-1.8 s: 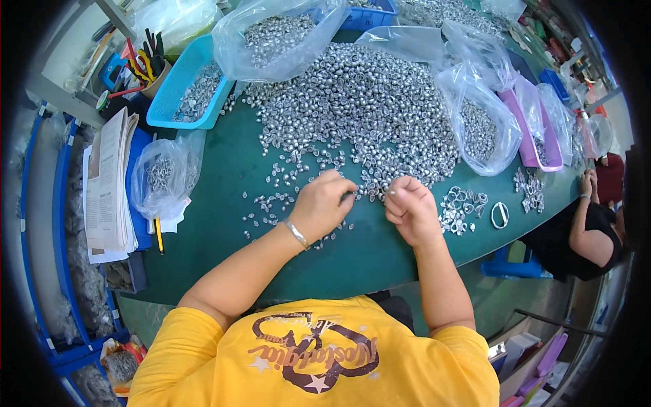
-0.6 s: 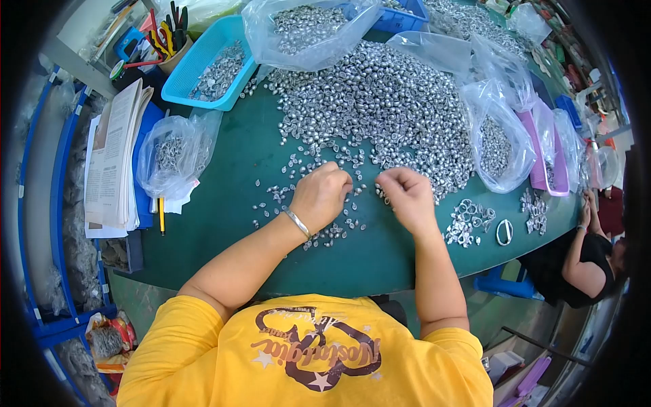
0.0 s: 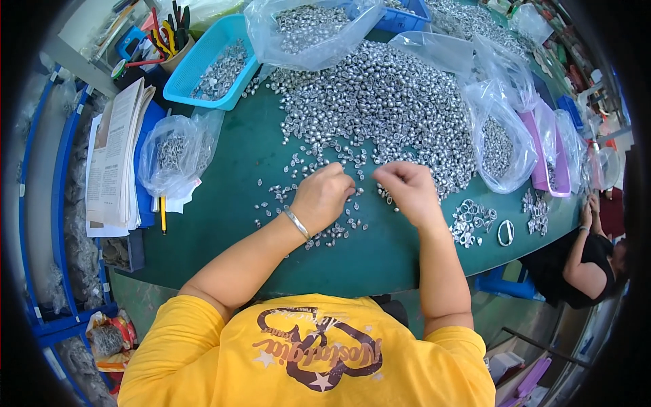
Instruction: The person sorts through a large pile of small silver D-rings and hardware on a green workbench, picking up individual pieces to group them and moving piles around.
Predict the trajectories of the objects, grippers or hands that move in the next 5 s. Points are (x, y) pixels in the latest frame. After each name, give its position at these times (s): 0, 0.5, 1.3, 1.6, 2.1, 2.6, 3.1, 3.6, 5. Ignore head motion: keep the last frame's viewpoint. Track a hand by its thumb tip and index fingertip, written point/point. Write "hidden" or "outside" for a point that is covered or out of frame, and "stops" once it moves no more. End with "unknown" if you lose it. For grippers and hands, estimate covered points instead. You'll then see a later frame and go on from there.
handful of small silver pieces: hidden (399, 176) (378, 187) (371, 191) (368, 187) (365, 183) hidden hidden hidden
handful of small silver pieces: hidden (311, 181) hidden hidden (297, 182) (285, 179) (273, 175) (260, 171) hidden
left hand: (351, 190)/(352, 186) (314, 164)/(320, 162) (314, 175)/(314, 171) (328, 184)/(323, 180) (304, 163)/(303, 161) (331, 180)/(331, 177) (333, 177)/(333, 170) (264, 149)/(269, 153) (281, 182)/(289, 185)
right hand: (382, 174)/(378, 177) (397, 162)/(387, 164) (368, 183)/(365, 185) (353, 191)/(353, 191) (346, 177)/(346, 175) (348, 183)/(350, 186) (346, 166)/(345, 164) (329, 198)/(328, 196) (325, 174)/(323, 177)

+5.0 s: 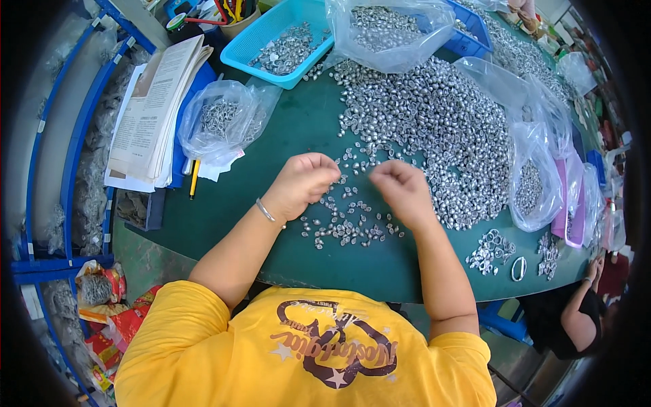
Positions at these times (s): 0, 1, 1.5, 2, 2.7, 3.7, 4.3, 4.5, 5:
handful of small silver pieces: hidden hidden hidden hidden hidden (337, 186) (342, 204) (343, 210) hidden
left hand: (332, 173)/(339, 177) (345, 187)/(345, 182) (353, 200)/(353, 199) (353, 198)/(351, 196) (353, 207)/(352, 202) (357, 192)/(359, 192) (366, 215)/(364, 213) (361, 197)/(362, 197) (389, 225)/(390, 222)
right hand: (375, 175)/(371, 177) (361, 193)/(359, 187) (365, 207)/(364, 197) (374, 202)/(373, 195) (374, 211)/(373, 208) (397, 218)/(396, 214) (406, 221)/(403, 216) (426, 221)/(422, 217) (418, 235)/(417, 235)

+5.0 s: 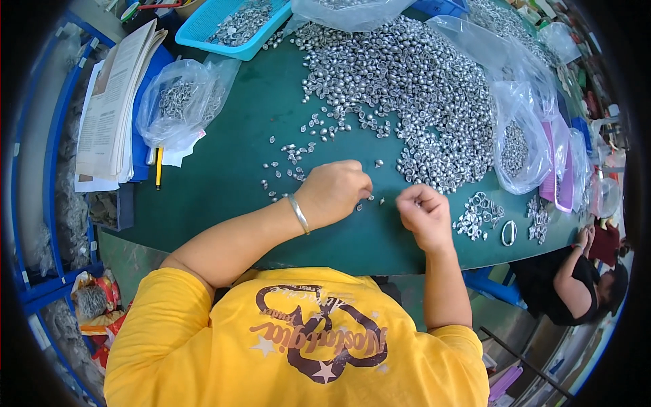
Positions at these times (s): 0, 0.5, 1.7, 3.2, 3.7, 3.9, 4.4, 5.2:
handful of small silver pieces: (419, 202) (424, 212) hidden hidden hidden (376, 200) (390, 225) hidden
handful of small silver pieces: hidden hidden (325, 185) hidden (301, 177) (300, 179) (298, 182) (295, 188)
left hand: (366, 194)/(366, 190) (348, 190)/(347, 187) (350, 192)/(351, 189) (336, 207)/(335, 201) (327, 186)/(326, 187) (332, 202)/(332, 198) (319, 187)/(319, 187) (321, 191)/(325, 186)
right hand: (399, 203)/(397, 202) (423, 189)/(421, 195) (384, 200)/(380, 205) (351, 211)/(351, 205) (348, 207)/(347, 200) (355, 196)/(357, 196) (378, 209)/(377, 217) (343, 224)/(344, 216)

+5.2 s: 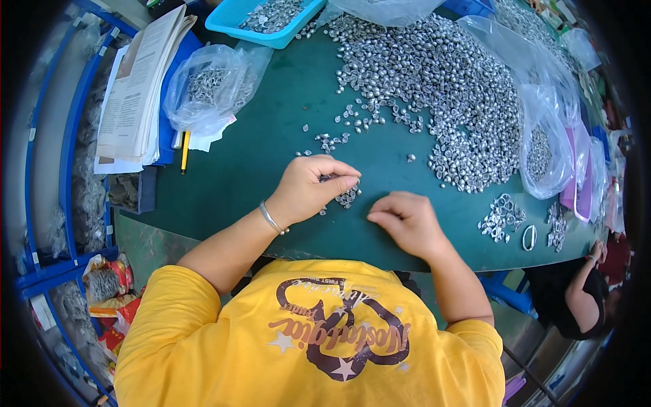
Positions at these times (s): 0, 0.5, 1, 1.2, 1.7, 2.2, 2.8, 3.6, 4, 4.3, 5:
handful of small silver pieces: hidden hidden hidden (397, 189) hidden hidden hidden hidden (540, 151) hidden hidden
handful of small silver pieces: (325, 178) (314, 167) hidden hidden hidden (305, 162) hidden hidden hidden hidden hidden
left hand: (352, 182)/(356, 177) (337, 167)/(341, 165) (336, 179)/(335, 173) (338, 180)/(339, 173) (331, 174)/(333, 167) (330, 166)/(333, 161) (341, 143)/(360, 143) (398, 171)/(412, 167) (283, 132)/(293, 130) (287, 157)/(290, 146) (293, 142)/(303, 138)
right hand: (372, 217)/(373, 209) (383, 205)/(392, 198) (364, 197)/(364, 188) (371, 189)/(373, 192) (357, 178)/(355, 177) (350, 184)/(353, 183) (328, 175)/(321, 167) (387, 150)/(368, 143) (561, 141)/(550, 138) (447, 135)/(447, 125) (373, 146)/(370, 147)

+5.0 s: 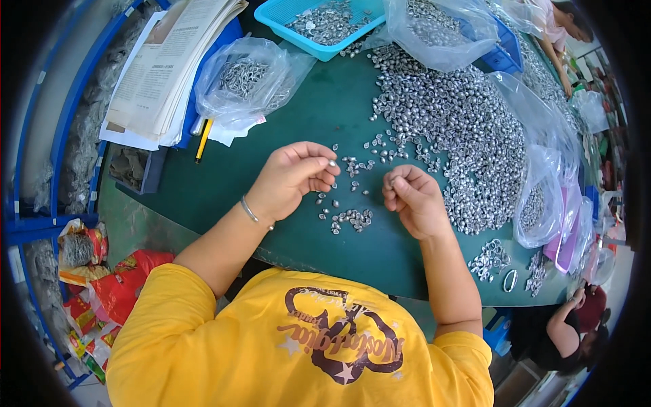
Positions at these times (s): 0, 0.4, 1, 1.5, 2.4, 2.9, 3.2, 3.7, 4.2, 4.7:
small bunch of silver pieces: (332, 164) (321, 165) (316, 157) (282, 143) (333, 164) hidden hidden hidden hidden (338, 147)
small bunch of silver pieces: (392, 184) (370, 185) hidden hidden hidden (398, 199) (396, 193) (392, 183) (388, 173) hidden
left hand: (322, 159)/(332, 156) (335, 170)/(330, 164) (310, 147)/(312, 149) (302, 144)/(301, 143) (342, 169)/(343, 163) (334, 162)/(332, 157) (341, 168)/(339, 163) (341, 161)/(337, 157) (355, 168)/(355, 163) (355, 150)/(356, 148)
right hand: (394, 178)/(391, 178) (358, 187)/(363, 183) (338, 185)/(339, 179) (340, 148)/(343, 144) (380, 170)/(379, 172) (384, 185)/(381, 186) (362, 185)/(362, 184) (380, 170)/(375, 176) (375, 171)/(375, 167) (374, 151)/(374, 148)

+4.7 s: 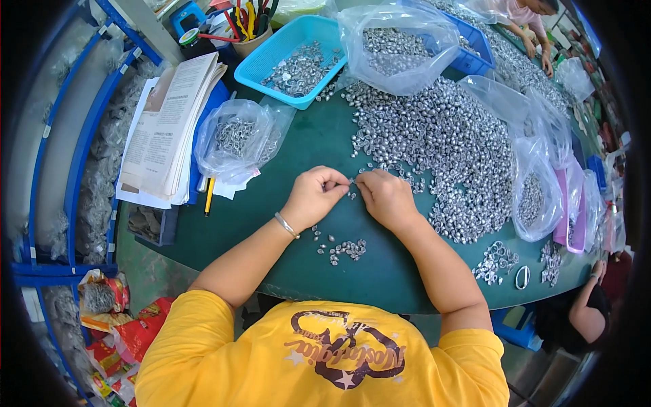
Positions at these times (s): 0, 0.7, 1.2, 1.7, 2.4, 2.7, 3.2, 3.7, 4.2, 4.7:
small bunch of silver pieces: (328, 186) (325, 177) (331, 167) (332, 172) hidden hidden hidden (350, 181) hidden hidden
small bunch of silver pieces: hidden hidden hidden (416, 175) (408, 179) (405, 181) (399, 184) (393, 188) hidden hidden
left hand: (344, 186)/(344, 184) (342, 181)/(340, 178) (349, 168)/(350, 166) (345, 157)/(343, 159) (361, 159)/(361, 157) (366, 161)/(366, 159) (363, 181)/(363, 177) (368, 189)/(361, 189) (349, 167)/(352, 172) (342, 179)/(341, 186)
right hand: (362, 183)/(362, 181) (356, 197)/(356, 191) (366, 175)/(368, 174) (409, 160)/(404, 160) (389, 180)/(387, 178) (383, 186)/(383, 186) (379, 183)/(380, 181) (379, 185)/(379, 182) (377, 178)/(376, 173) (388, 187)/(389, 182)

